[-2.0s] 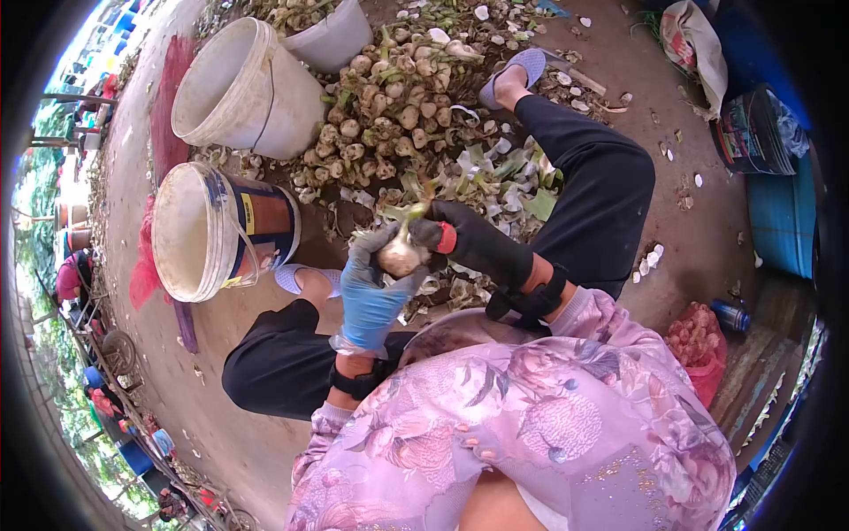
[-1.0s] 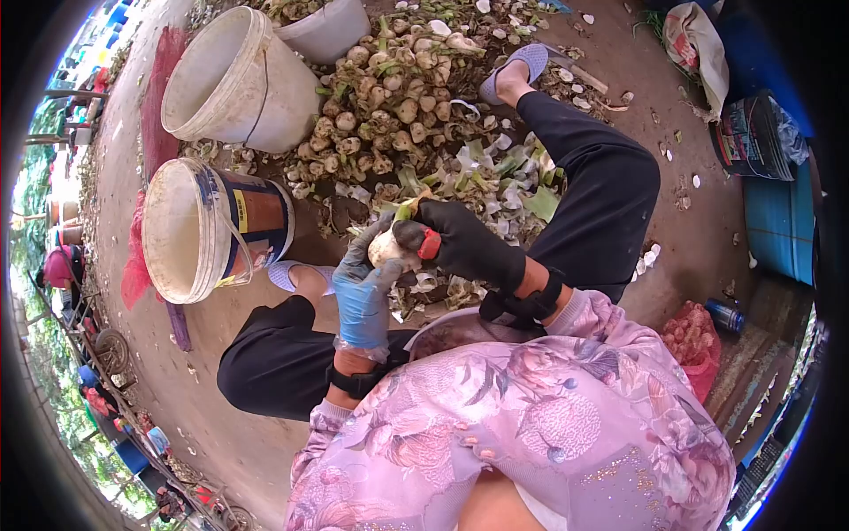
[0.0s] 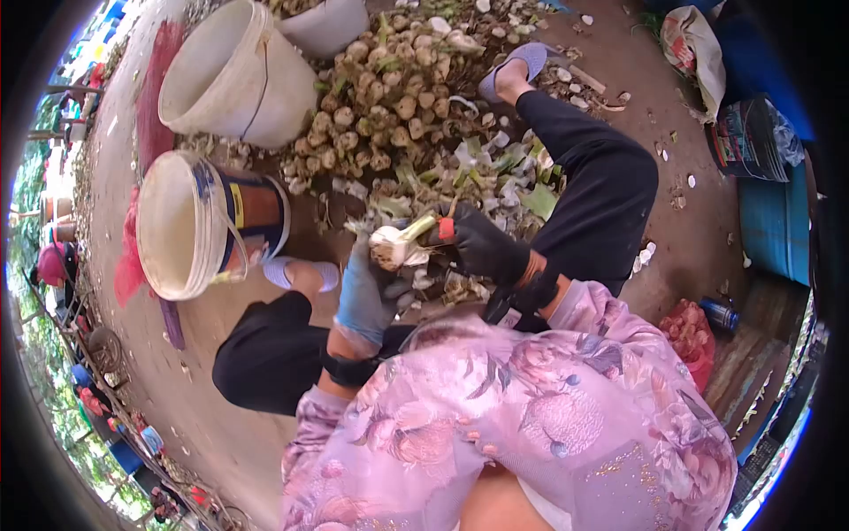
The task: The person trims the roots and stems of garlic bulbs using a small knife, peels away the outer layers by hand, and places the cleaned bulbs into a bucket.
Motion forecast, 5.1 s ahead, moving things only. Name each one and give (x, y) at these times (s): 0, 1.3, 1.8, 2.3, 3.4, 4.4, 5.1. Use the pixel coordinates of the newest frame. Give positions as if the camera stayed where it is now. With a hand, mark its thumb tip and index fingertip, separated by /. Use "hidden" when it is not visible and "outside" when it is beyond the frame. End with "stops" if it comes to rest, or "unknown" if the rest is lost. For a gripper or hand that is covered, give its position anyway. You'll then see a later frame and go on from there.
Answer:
small red-handled knife: (446, 228) (436, 274) (455, 238) (467, 203) (425, 244) (469, 245) (453, 223)
garlic bulb: (390, 247) (390, 266) (405, 256) hidden hidden hidden hidden
garlic bulb: hidden hidden hidden hidden (407, 220) (415, 263) (415, 261)
left hand: (374, 236)/(412, 242) (384, 264)/(404, 253) (419, 268)/(402, 248) (182, 102)/(191, 110) (400, 226)/(401, 224) (372, 239)/(412, 237) (413, 256)/(422, 239)
right hand: (427, 255)/(419, 245) (418, 273)/(417, 261) (433, 229)/(435, 222) (453, 197)/(445, 201) (409, 235)/(411, 207) (444, 256)/(430, 249) (453, 218)/(452, 204)

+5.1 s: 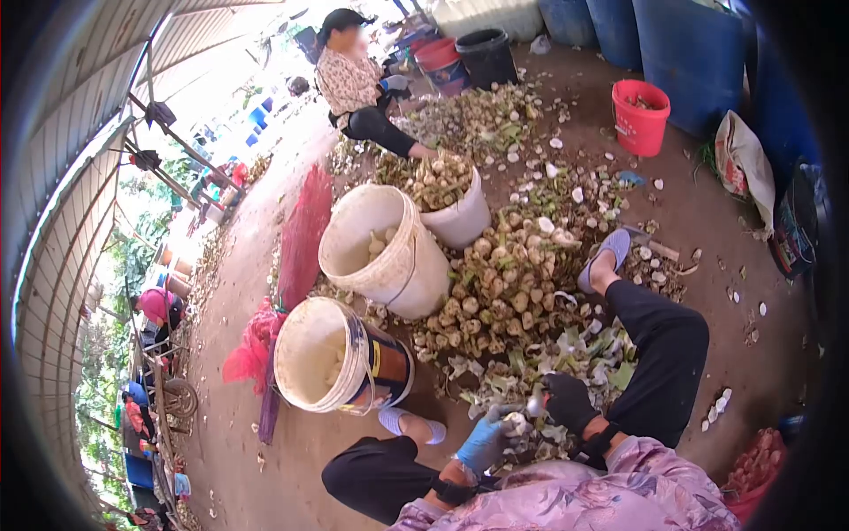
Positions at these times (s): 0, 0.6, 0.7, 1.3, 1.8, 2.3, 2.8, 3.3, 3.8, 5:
small red-handled knife: (545, 398) (532, 424) (527, 424) (543, 412) (538, 401) (539, 385) (526, 403) (540, 409) (549, 396) (531, 418)
garlic bulb: (513, 423) (499, 424) (496, 423) (399, 295) hidden hidden hidden hidden hidden hidden
garlic bulb: hidden hidden hidden hidden hidden (519, 381) (504, 419) (506, 420) (504, 404) (493, 410)
left hand: (512, 419)/(521, 409) (494, 411)/(506, 417) (488, 404)/(506, 409) (392, 303)/(410, 305) (476, 324)/(466, 315) (516, 372)/(516, 368) (520, 430)/(495, 400) (526, 428)/(511, 402) (491, 396)/(501, 394) (475, 400)/(487, 396)
right hand: (546, 395)/(546, 384) (512, 426)/(516, 423) (508, 425)/(511, 425) (535, 407)/(537, 399) (530, 398)/(529, 388) (525, 377)/(526, 369) (507, 401)/(510, 398) (527, 409)/(521, 407) (529, 416)/(524, 415) (533, 419)/(535, 412)

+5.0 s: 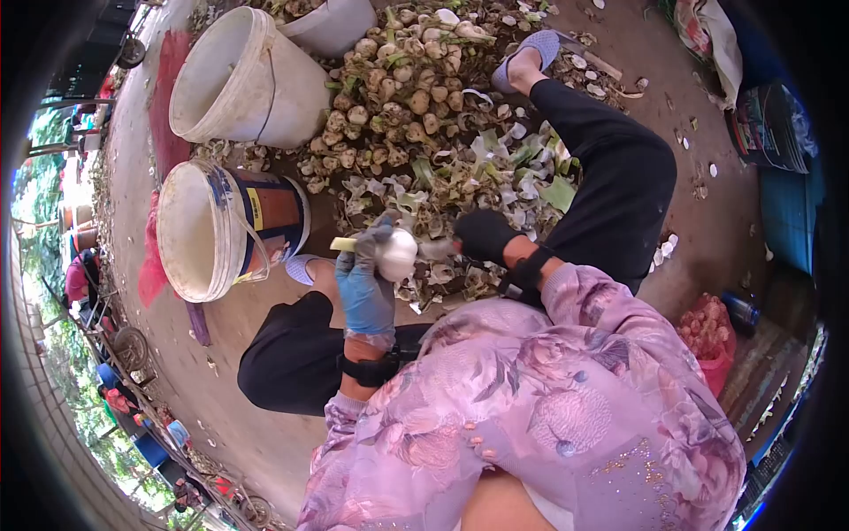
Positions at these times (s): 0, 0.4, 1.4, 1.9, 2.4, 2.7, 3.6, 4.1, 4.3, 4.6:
small red-handled knife: (452, 247) (405, 263) (412, 161) (454, 232) (480, 245) (507, 234) (441, 309) (386, 312) (360, 330) (401, 302)
garlic bulb: (395, 251) (230, 230) hidden hidden hidden hidden hidden hidden hidden hidden
garlic bulb: hidden hidden (382, 193) (410, 254) (432, 262) (447, 258) (377, 335) (350, 338) (326, 350) (311, 347)
left hand: (365, 241)/(382, 231) (247, 222)/(226, 205) (403, 197)/(368, 166) (440, 267)/(396, 224) (460, 271)/(420, 224) (445, 269)/(440, 214) (357, 347)/(360, 316) (317, 350)/(345, 330) (338, 359)/(299, 344) (320, 349)/(314, 337)
right hand: (455, 249)/(456, 239) (399, 263)/(392, 259) (389, 175)/(390, 180) (427, 229)/(423, 228) (444, 239)/(434, 232) (471, 237)/(452, 231) (399, 318)/(371, 294) (368, 309)/(358, 306) (350, 346)/(339, 340) (386, 326)/(381, 313)

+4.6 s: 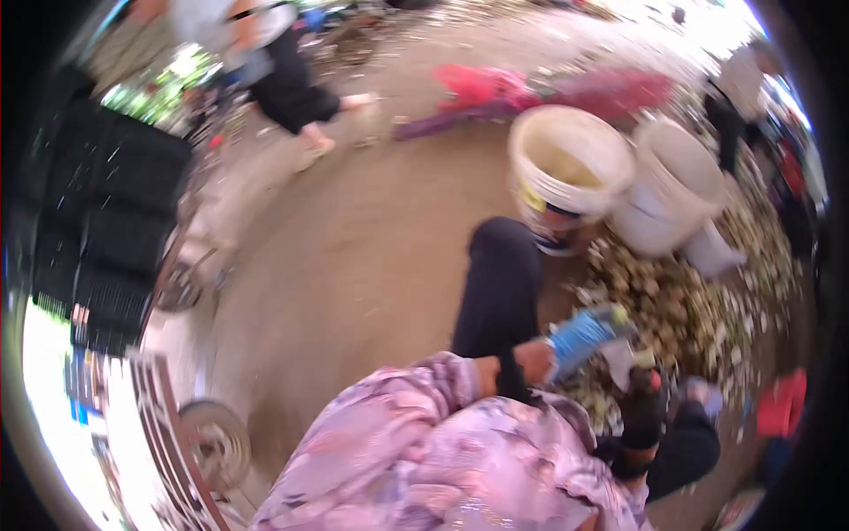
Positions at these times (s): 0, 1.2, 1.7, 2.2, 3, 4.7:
garlic bulb: (616, 323) (656, 365) (762, 217) hidden hidden hidden
garlic bulb: hidden hidden hidden hidden (657, 374) (646, 356)
left hand: (621, 332)/(626, 326) (667, 337)/(673, 349) (739, 249)/(737, 248) (658, 369)/(653, 366) (658, 390)/(678, 364) (644, 371)/(649, 367)
right hand: (627, 374)/(631, 368) (657, 388)/(657, 378) (639, 385)/(642, 378) (652, 346)/(663, 345) (665, 377)/(652, 379) (651, 387)/(653, 379)

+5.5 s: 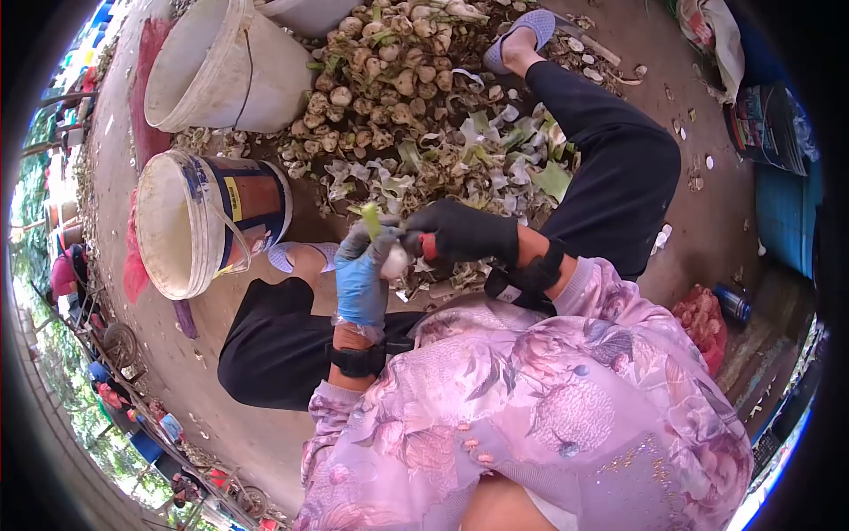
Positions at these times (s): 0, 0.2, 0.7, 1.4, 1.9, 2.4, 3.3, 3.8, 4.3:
small red-handled knife: (427, 246) (445, 238) (421, 224) (448, 220) (403, 232) (411, 157) (420, 202) (447, 243) (436, 217)
garlic bulb: (391, 260) (364, 235) (368, 240) (361, 232) (370, 220) (155, 66) hidden hidden hidden
garlic bulb: hidden hidden hidden hidden hidden hidden (381, 206) (388, 250) (391, 241)
left hand: (385, 237)/(387, 224) (331, 222)/(354, 202) (341, 221)/(362, 213) (326, 214)/(358, 199) (341, 197)/(367, 188) (136, 95)/(181, 57) (403, 214)/(373, 176) (397, 263)/(373, 216) (409, 228)/(389, 213)
right hand: (417, 251)/(418, 243) (437, 243)/(437, 231) (414, 248)/(405, 227) (441, 224)/(443, 216) (394, 222)/(401, 218) (409, 150)/(415, 139) (389, 200)/(389, 180) (422, 243)/(416, 226) (427, 230)/(417, 232)

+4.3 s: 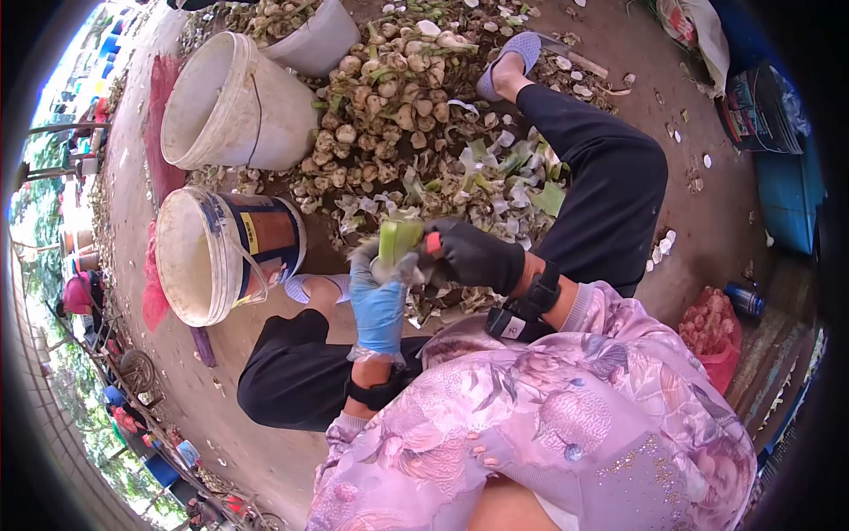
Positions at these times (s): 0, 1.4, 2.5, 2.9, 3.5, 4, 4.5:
small red-handled knife: (432, 243) (404, 266) (430, 261) (445, 201) (417, 268) (444, 252) (461, 205)
garlic bulb: (393, 267) (380, 249) hidden hidden hidden hidden hidden
garlic bulb: hidden hidden hidden hidden (384, 286) (385, 272) (373, 239)
left hand: (408, 255)/(391, 242) (360, 238)/(371, 230) (380, 168)/(375, 161) (403, 175)/(393, 171) (407, 291)/(374, 270) (361, 246)/(402, 235) (351, 235)/(359, 218)
right hand: (425, 255)/(416, 258) (396, 265)/(406, 256) (426, 264)/(417, 244) (433, 198)/(429, 199) (396, 274)/(393, 266) (419, 255)/(407, 256) (458, 209)/(461, 207)

